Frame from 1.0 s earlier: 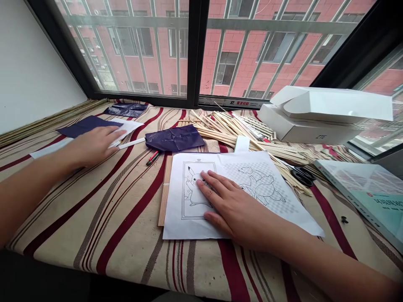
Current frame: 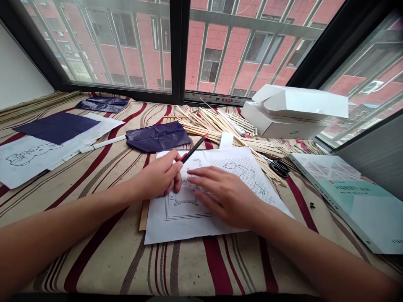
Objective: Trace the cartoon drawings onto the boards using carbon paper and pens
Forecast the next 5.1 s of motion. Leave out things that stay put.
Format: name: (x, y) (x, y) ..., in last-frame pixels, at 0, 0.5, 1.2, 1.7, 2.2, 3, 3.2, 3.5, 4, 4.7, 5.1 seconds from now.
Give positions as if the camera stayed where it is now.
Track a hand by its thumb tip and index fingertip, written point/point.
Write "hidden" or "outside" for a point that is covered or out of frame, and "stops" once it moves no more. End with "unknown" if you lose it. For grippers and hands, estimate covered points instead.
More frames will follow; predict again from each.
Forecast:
black and red pen: (190, 152) (243, 143) (219, 157) (222, 159) (201, 153) (196, 151) (197, 154) stops
left hand: (185, 164)/(180, 168) (191, 185)/(186, 177) (187, 211)/(193, 171) (182, 201)/(181, 162) (183, 204)/(179, 162) (177, 207)/(175, 160) (177, 207)/(174, 159) (176, 208)/(174, 160) (179, 201)/(178, 161) unknown
right hand: (193, 193)/(184, 176) (216, 134)/(202, 142) (201, 151)/(199, 150) (200, 155)/(203, 155) (174, 160)/(188, 163) (166, 165)/(184, 162) (168, 172)/(182, 168) (169, 176)/(182, 170) (167, 172)/(182, 169) (166, 172)/(178, 169) (167, 171)/(177, 170)

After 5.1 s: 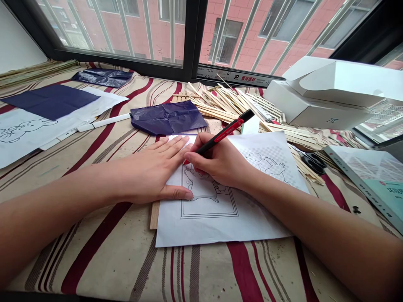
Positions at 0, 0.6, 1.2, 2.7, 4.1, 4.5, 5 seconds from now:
black and red pen: (219, 138) (220, 136) (220, 137) (222, 138) (215, 116) (209, 118) (208, 118)
right hand: (181, 158)/(194, 157) (183, 156)/(197, 156) (184, 156)/(196, 157) (186, 159)/(199, 160) (184, 125)/(195, 129) (182, 132)/(190, 136) (182, 133)/(189, 137)

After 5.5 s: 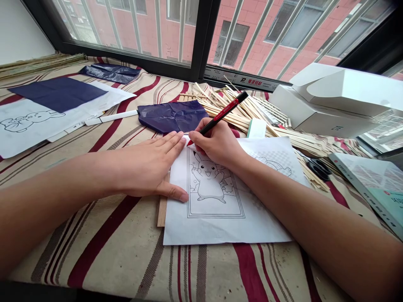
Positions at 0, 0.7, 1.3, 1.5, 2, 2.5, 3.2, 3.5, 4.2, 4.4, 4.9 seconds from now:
black and red pen: (217, 120) (217, 121) (218, 120) (218, 120) (218, 121) (219, 121) (219, 122) (219, 124) (225, 125) (223, 127) (221, 128)
right hand: (191, 134)/(198, 139) (189, 138)/(198, 140) (190, 133)/(198, 138) (190, 134)/(198, 138) (190, 134)/(198, 139) (189, 138)/(199, 141) (189, 139)/(199, 142) (187, 142)/(199, 143) (186, 144)/(200, 142) (188, 142)/(200, 143) (187, 146)/(200, 147)

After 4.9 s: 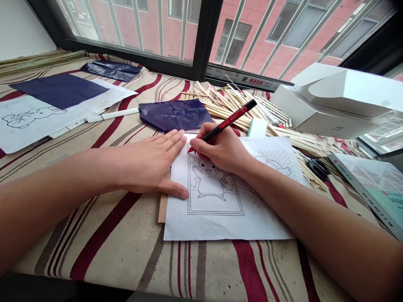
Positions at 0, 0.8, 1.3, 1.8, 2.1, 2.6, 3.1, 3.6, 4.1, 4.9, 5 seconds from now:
black and red pen: (222, 127) (223, 129) (223, 131) (223, 133) (224, 133) (226, 129) (226, 133) (226, 136) stops
right hand: (188, 144)/(201, 145) (185, 148)/(201, 148) (183, 152)/(201, 151) (182, 156)/(201, 153) (182, 154)/(201, 152) (185, 151)/(204, 149) (186, 153)/(203, 150) (188, 156)/(201, 153) (186, 156)/(203, 153) (188, 157)/(202, 155) (188, 159)/(203, 157)

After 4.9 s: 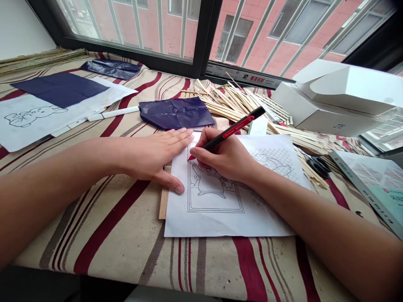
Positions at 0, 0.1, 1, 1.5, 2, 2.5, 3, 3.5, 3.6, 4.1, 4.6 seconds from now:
black and red pen: (227, 135) (226, 136) (227, 139) (227, 140) (229, 139) (229, 139) (242, 134) (233, 150) (233, 149) (236, 152) (236, 155)
right hand: (188, 155)/(202, 153) (188, 157)/(203, 155) (188, 160)/(203, 157) (188, 167)/(202, 161) (188, 164)/(202, 160) (189, 163)/(203, 160) (189, 159)/(208, 156) (184, 172)/(202, 169) (184, 172)/(202, 169) (185, 176)/(204, 173) (187, 180)/(204, 177)

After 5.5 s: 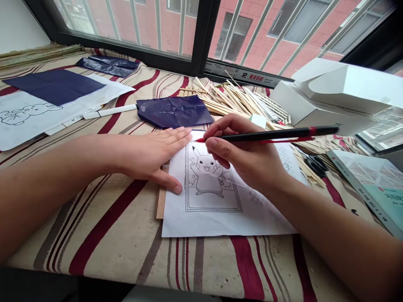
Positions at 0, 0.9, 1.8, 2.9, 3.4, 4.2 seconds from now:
black and red pen: (264, 135) (234, 137) stops
right hand: (198, 142)/(210, 142) (192, 157)/(205, 156) (195, 154)/(208, 157) (195, 155)/(207, 156) (189, 160)/(206, 157) (192, 156)/(206, 158)

